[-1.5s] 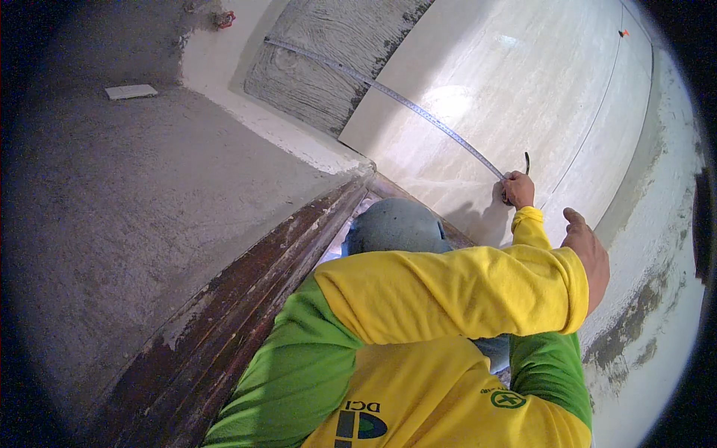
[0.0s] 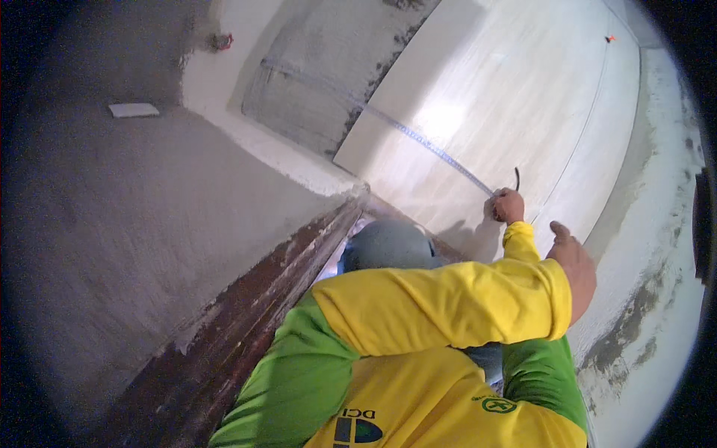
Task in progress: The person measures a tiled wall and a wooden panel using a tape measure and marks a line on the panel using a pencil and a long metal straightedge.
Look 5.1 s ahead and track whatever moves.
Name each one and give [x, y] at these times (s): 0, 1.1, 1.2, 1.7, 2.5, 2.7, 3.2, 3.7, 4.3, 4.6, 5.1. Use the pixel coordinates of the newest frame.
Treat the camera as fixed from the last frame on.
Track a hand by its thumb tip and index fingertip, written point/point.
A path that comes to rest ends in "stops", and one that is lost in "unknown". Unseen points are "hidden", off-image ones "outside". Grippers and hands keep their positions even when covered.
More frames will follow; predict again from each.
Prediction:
black and orange tape measure: [499, 209] [531, 187] [536, 178] [538, 150] [537, 147] [537, 149] [548, 189] [524, 186] [511, 206] [505, 214] [499, 222]
left hand: [572, 285]/[569, 267] [567, 276]/[564, 266] [567, 274]/[564, 263] [573, 250]/[568, 240] [574, 237]/[568, 231] [574, 236]/[568, 229] [573, 251]/[567, 242] [571, 254]/[566, 243] [574, 260]/[571, 244] [576, 266]/[572, 250] [580, 270]/[576, 248]
right hand: [495, 194]/[498, 194] [526, 170]/[527, 171] [532, 160]/[533, 160] [535, 132]/[535, 133] [537, 129]/[534, 129] [537, 130]/[536, 131] [542, 177]/[542, 178] [516, 169]/[518, 173] [503, 191]/[504, 192] [498, 198]/[500, 200] [490, 207]/[489, 207]

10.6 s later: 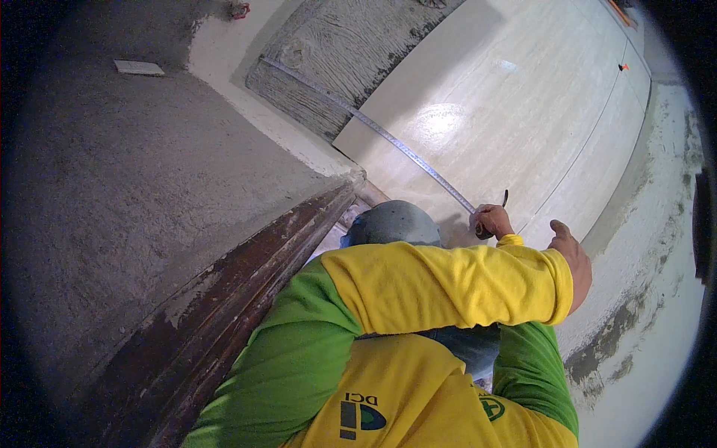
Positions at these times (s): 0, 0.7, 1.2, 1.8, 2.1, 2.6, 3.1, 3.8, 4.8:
black and orange tape measure: [483, 228] [484, 227] [484, 225] [483, 225] [484, 225] [484, 225] [484, 226] [484, 225] [529, 325]
left hand: [565, 282]/[565, 264] [568, 282]/[567, 262] [567, 282]/[567, 262] [568, 282]/[567, 263] [568, 281]/[567, 262] [568, 280]/[567, 263] [568, 277]/[567, 259] [566, 279]/[567, 259] [449, 336]/[449, 318]
right hand: [476, 212]/[475, 214] [477, 209]/[478, 209] [477, 208]/[480, 209] [480, 208]/[481, 209] [479, 208]/[480, 207] [479, 207]/[481, 207] [478, 208]/[480, 208] [478, 207]/[481, 206] [535, 310]/[535, 311]

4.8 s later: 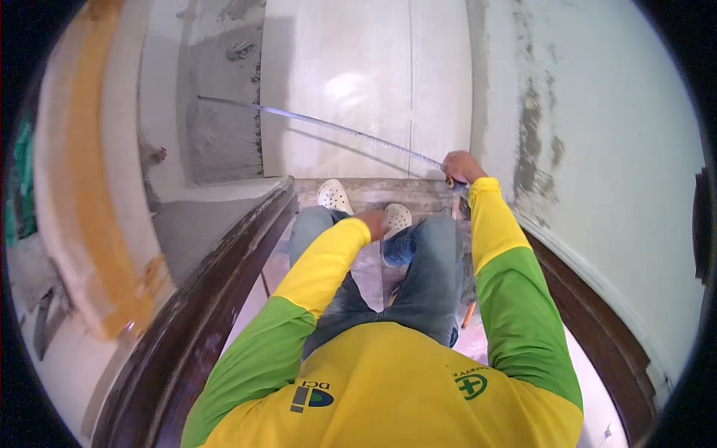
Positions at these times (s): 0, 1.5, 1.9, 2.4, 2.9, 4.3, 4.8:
black and orange tape measure: [454, 181] [386, 444] [425, 433] [492, 382] [558, 372] [628, 304] [632, 293]
left hand: [388, 225]/[385, 216] [421, 437]/[403, 431] [448, 433]/[431, 431] [513, 378]/[501, 377] [572, 368]/[563, 367] [631, 306]/[629, 300] [632, 295]/[631, 290]
right hand: [446, 169]/[451, 169] outside/[395, 443] outside [475, 434]/[472, 427] [549, 427]/[550, 423] unknown

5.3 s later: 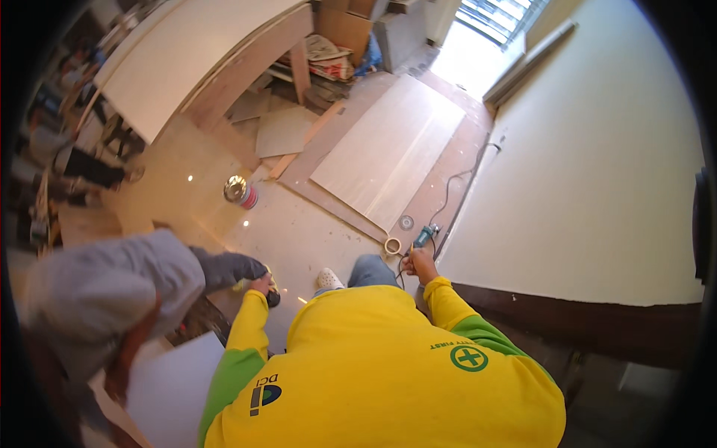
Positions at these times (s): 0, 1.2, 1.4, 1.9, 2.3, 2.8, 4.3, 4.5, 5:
black and orange tape measure: [272, 297] [320, 123] [308, 103] [316, 102] [313, 109] [326, 108] [399, 60] [397, 69] [397, 77]
short yellow pencil: [408, 254] [337, 115] [335, 98] [338, 102] [345, 120] [346, 112] [454, 94] [449, 101] [440, 102]
left hand: [269, 272]/[271, 282] [322, 130]/[320, 135] [321, 108]/[318, 114] [324, 105]/[323, 112] [327, 113]/[323, 119] [338, 107]/[333, 115] [403, 60]/[399, 61] [402, 70]/[398, 72] [401, 77]/[398, 78]
right hand: [412, 249]/[408, 253] [332, 112]/[335, 113] [329, 93]/[332, 96] [330, 98]/[334, 101] [336, 114]/[337, 120] [339, 107]/[343, 112] [449, 91]/[446, 93] [445, 99]/[443, 100] [436, 99]/[433, 102]

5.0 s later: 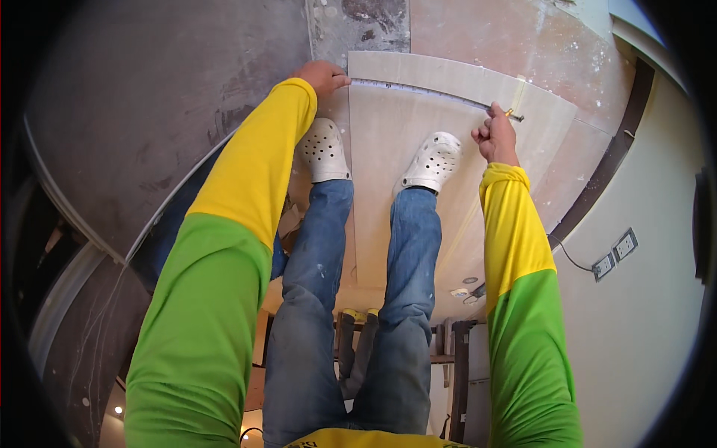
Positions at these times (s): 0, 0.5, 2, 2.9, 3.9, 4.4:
short yellow pencil: [509, 113] [500, 92] [516, 93] [522, 105] [532, 99] [528, 98]
left hand: [348, 76]/[341, 76] [344, 63]/[339, 60] [340, 63]/[342, 60] [341, 60]/[340, 57] [337, 59]/[333, 56] [336, 58]/[333, 56]
right hand: [495, 100]/[486, 104] [484, 80]/[480, 88] [501, 81]/[495, 88] [514, 95]/[500, 102] [530, 96]/[533, 94] [527, 96]/[530, 93]

